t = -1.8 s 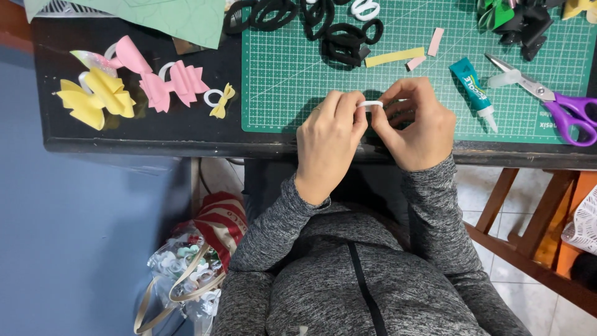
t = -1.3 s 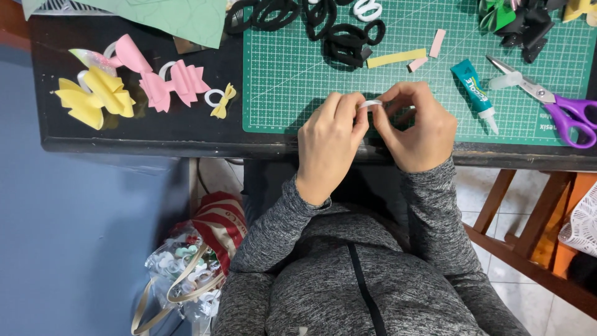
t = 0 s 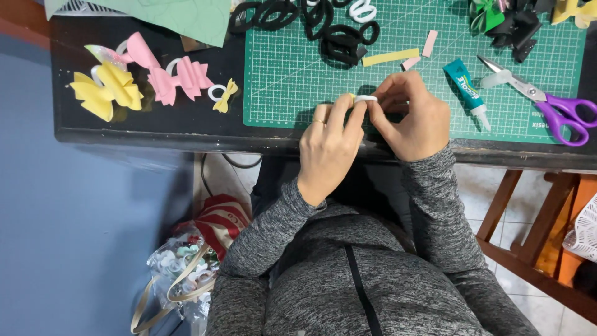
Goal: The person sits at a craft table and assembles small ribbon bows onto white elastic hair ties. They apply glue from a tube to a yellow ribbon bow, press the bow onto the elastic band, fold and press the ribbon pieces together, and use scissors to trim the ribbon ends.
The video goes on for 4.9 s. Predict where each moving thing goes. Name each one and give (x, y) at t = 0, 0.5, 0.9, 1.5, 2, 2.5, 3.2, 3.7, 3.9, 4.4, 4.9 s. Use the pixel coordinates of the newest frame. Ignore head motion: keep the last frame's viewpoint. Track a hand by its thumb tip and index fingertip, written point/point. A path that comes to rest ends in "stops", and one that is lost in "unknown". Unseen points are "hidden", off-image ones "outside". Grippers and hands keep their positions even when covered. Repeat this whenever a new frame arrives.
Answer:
left hand: (354, 121)/(360, 100) (360, 125)/(363, 96) (348, 131)/(353, 100) (353, 132)/(356, 101) (356, 134)/(358, 101) (360, 130)/(361, 96) (360, 139)/(365, 104) (363, 137)/(369, 105) (366, 143)/(370, 105) (358, 141)/(368, 105) (360, 142)/(370, 104)
right hand: (369, 100)/(387, 89) (377, 100)/(391, 86) (433, 109)/(447, 99) (409, 100)/(428, 83) (411, 99)/(421, 87) (412, 99)/(419, 84) (405, 103)/(412, 90) (407, 105)/(412, 94) stops

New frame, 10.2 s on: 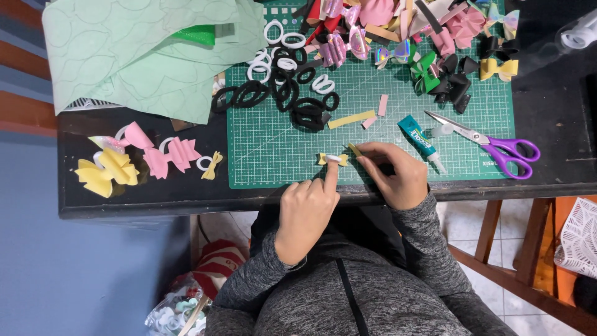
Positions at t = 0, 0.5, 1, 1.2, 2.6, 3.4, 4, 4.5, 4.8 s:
left hand: (327, 187)/(330, 157) (328, 187)/(329, 157) (327, 187)/(329, 157) (328, 187)/(329, 157) (327, 187)/(330, 155) (325, 179)/(329, 154) (326, 183)/(331, 159) (329, 175)/(321, 142) (339, 171)/(342, 153)
right hand: (362, 160)/(366, 143) (361, 159)/(362, 148) (361, 159)/(361, 150) (362, 159)/(358, 150) (363, 160)/(358, 152) (346, 169)/(352, 148) (344, 163)/(348, 148) (352, 163)/(355, 148) (356, 164)/(361, 149)

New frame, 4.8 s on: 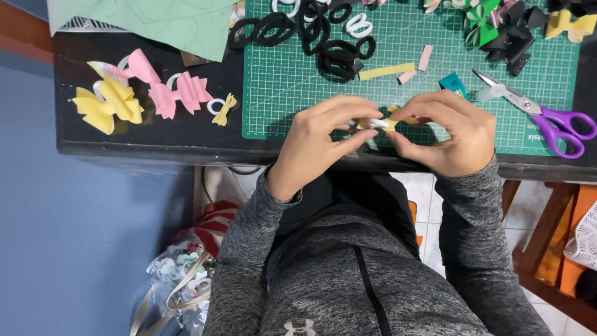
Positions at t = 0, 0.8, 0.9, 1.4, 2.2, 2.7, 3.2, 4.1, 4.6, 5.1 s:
small yellow bow with white hair tie: (377, 123) (380, 132) (382, 134) (394, 132) (404, 121) (405, 123) (403, 125) (398, 126) (404, 125) (410, 137)
short yellow ribbon strip: (401, 114) (403, 114) (403, 115) (447, 115) (416, 118) (396, 121) (411, 119) hidden hidden (405, 126)
left hand: (372, 134)/(379, 113) (369, 115)/(380, 125) (375, 122)/(385, 129) (384, 135)/(396, 124) (391, 126)/(397, 112) (394, 131)/(396, 113) (398, 128)/(396, 114) (390, 125)/(396, 111) (394, 125)/(396, 113) (401, 129)/(397, 111)
right hand: (391, 128)/(401, 110) (398, 130)/(402, 114) (400, 131)/(404, 112) (442, 123)/(448, 119) (415, 122)/(442, 118) (414, 122)/(442, 121) (411, 123)/(437, 124) (409, 123)/(424, 112) (409, 124)/(417, 115) (411, 134)/(414, 123)

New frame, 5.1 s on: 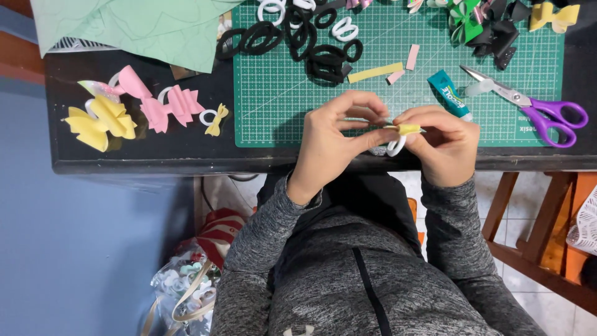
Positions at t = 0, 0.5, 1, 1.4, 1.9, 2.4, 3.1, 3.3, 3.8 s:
small yellow bow with white hair tie: (401, 137) (409, 129) (389, 126) (365, 110) (356, 107) stops
short yellow ribbon strip: (396, 127) (405, 122) (397, 119) (392, 117) (391, 137) (401, 149) stops
teal glue tube: (451, 98) (451, 98) (451, 98) (451, 98) (451, 98) (455, 96) (504, 113) (489, 119) (468, 103)
left hand: (391, 131)/(386, 113) (396, 132)/(394, 117) (382, 131)/(355, 71) (360, 114)/(355, 88) (389, 144)/(392, 134) (393, 147)/(397, 137) (394, 142)/(396, 141) stops
right hand: (403, 134)/(405, 123) (408, 127)/(410, 118) (389, 131)/(405, 90) (399, 121)/(412, 114) (394, 150)/(404, 149) (454, 108)/(465, 101) (518, 108)/(507, 112) (509, 117)/(496, 126) (502, 100)/(482, 95)

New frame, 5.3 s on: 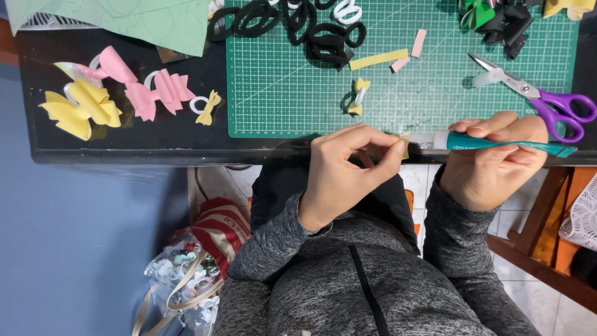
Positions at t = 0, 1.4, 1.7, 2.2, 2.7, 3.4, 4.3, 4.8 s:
short yellow ribbon strip: (404, 146) (406, 145) (406, 145) (409, 146) (407, 145) (390, 131) (402, 146) (425, 104)
teal glue tube: (489, 144) (495, 145) (497, 145) (491, 153) (494, 151) (447, 96) (456, 94) (456, 94)
left hand: (402, 147)/(397, 143) (405, 147)/(399, 140) (404, 146)/(401, 139) (404, 148)/(403, 139) (403, 148)/(401, 138) (385, 133)/(385, 123) (391, 140)/(393, 125) (369, 116)/(349, 98)
right hand: (502, 142)/(492, 137) (506, 143)/(501, 138) (509, 140)/(504, 137) (499, 161)/(503, 148) (508, 152)/(505, 145) (452, 89)/(454, 76) (420, 153)/(390, 137) (431, 113)/(442, 111)

